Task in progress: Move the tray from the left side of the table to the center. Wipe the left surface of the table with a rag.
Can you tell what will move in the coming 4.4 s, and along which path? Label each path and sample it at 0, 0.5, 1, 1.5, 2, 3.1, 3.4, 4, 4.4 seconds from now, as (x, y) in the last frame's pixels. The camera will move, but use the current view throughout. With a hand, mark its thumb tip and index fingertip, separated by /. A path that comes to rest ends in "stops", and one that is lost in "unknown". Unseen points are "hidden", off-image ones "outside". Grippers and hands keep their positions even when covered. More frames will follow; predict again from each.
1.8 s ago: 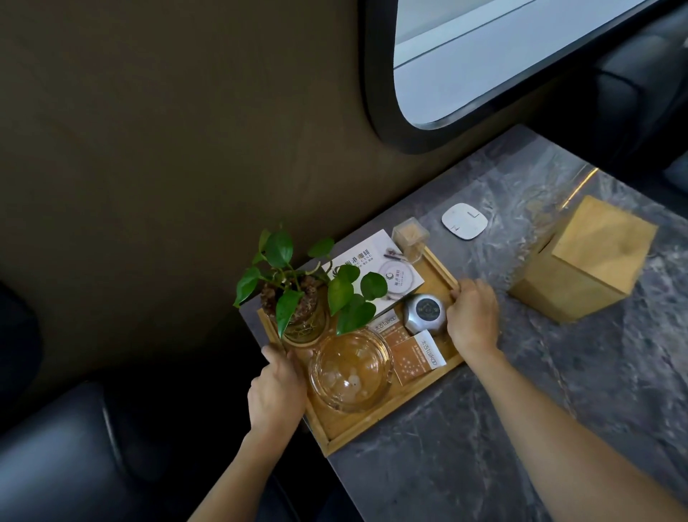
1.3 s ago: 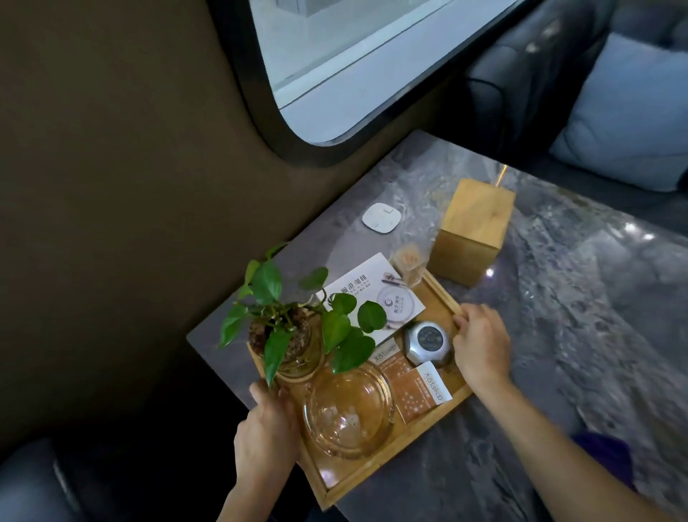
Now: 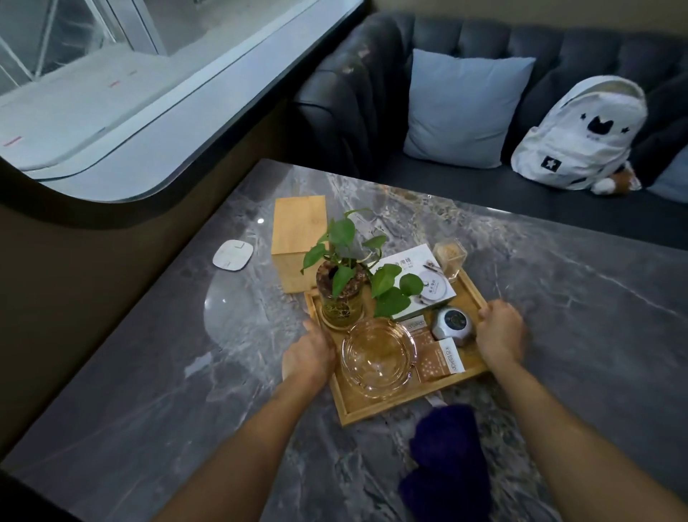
purple rag: (447, 465) (447, 465) (436, 491) outside (278, 431) (230, 332) (185, 426) (174, 489) (266, 328)
left hand: (321, 334)/(304, 319) (314, 345)/(299, 341) (293, 429)/(262, 391) (257, 458)/(223, 421) (155, 445)/(116, 423) (68, 432)/(81, 402) (83, 410)/(85, 390) stops
right hand: (487, 313)/(486, 314) (487, 336)/(493, 332) (417, 443)/(437, 404) (381, 480)/(390, 449) (259, 425)/(264, 383) (196, 327)/(205, 311) (140, 470)/(128, 435) (139, 484)/(105, 458) (216, 331)/(230, 283)

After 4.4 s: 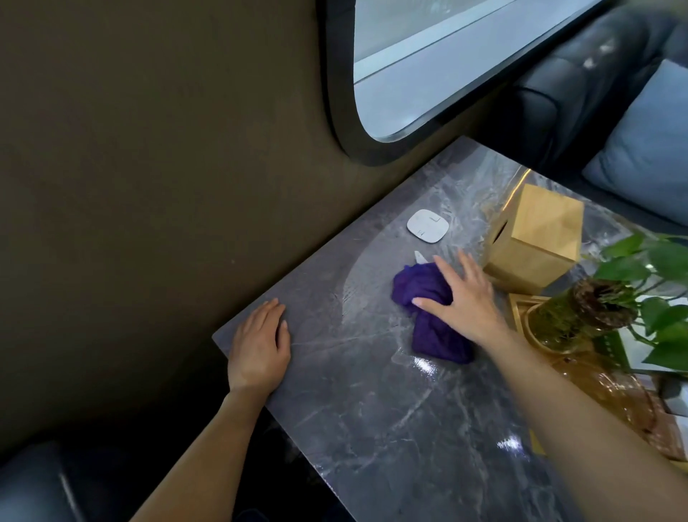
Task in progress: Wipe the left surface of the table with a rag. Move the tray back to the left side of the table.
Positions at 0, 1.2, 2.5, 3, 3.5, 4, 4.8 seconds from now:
wooden tray with plant and tableware: (618, 382) (618, 382) (618, 382) (607, 388) (615, 399) (571, 418) (393, 412)
purple rag: (434, 310) outside outside stops
left hand: (284, 319)/(280, 301) (302, 323)/(281, 304) (519, 362)/(496, 347) (540, 352)/(514, 343) (530, 341)/(511, 335) (479, 353)/(464, 355) (306, 435)/(290, 448)
right hand: (414, 298)/(434, 255) outside/(337, 480) outside outside outside outside (463, 326)/(478, 333)

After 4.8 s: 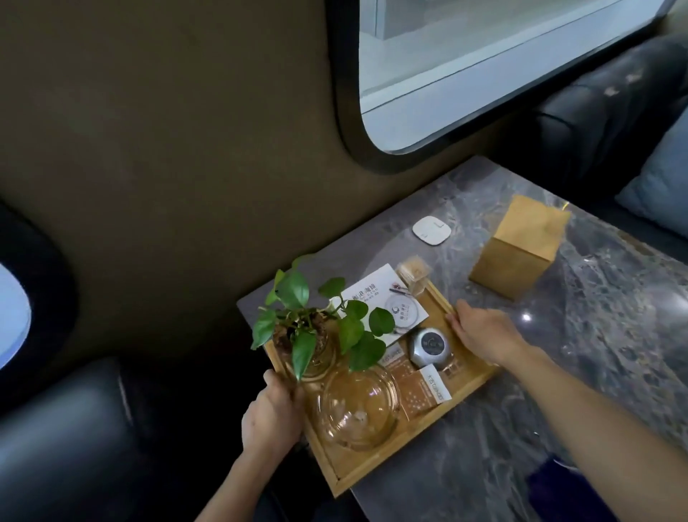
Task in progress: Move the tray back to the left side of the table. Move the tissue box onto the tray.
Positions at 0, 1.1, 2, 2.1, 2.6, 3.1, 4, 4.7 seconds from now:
wooden tray with plant and tableware: (376, 379) (373, 368) (348, 329) (342, 322) (326, 300) (329, 301) (334, 289) (334, 289)
left hand: (299, 381)/(285, 390) (372, 467)/(285, 400) (332, 406)/(277, 360) (324, 397)/(271, 353) (311, 375)/(261, 332) (310, 371)/(262, 335) (512, 227)/(483, 212) (546, 244)/(515, 222)
right hand: (447, 313)/(460, 320) (474, 381)/(467, 336) (443, 336)/(436, 313) (437, 329)/(428, 307) (417, 310)/(411, 290) (414, 307)/(417, 290) (547, 226)/(572, 216) (544, 257)/(528, 250)

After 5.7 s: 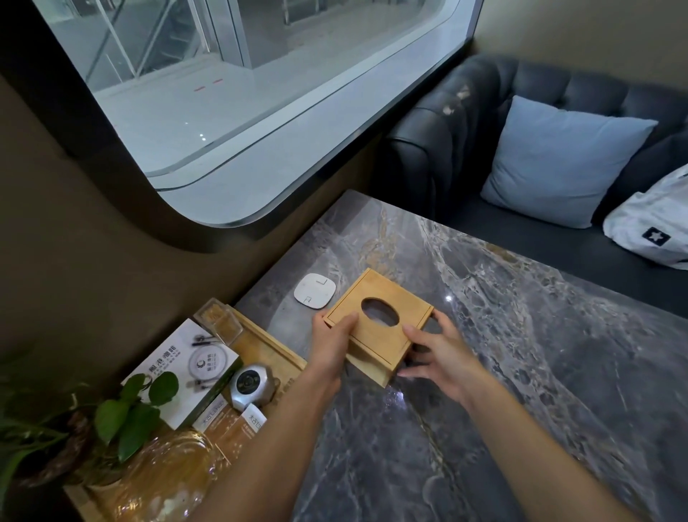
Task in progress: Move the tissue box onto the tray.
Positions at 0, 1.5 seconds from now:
wooden tissue box: (377, 323) (271, 283)
left hand: (357, 314)/(342, 313) (282, 305)/(251, 277)
right hand: (400, 329)/(414, 307) (290, 290)/(320, 266)

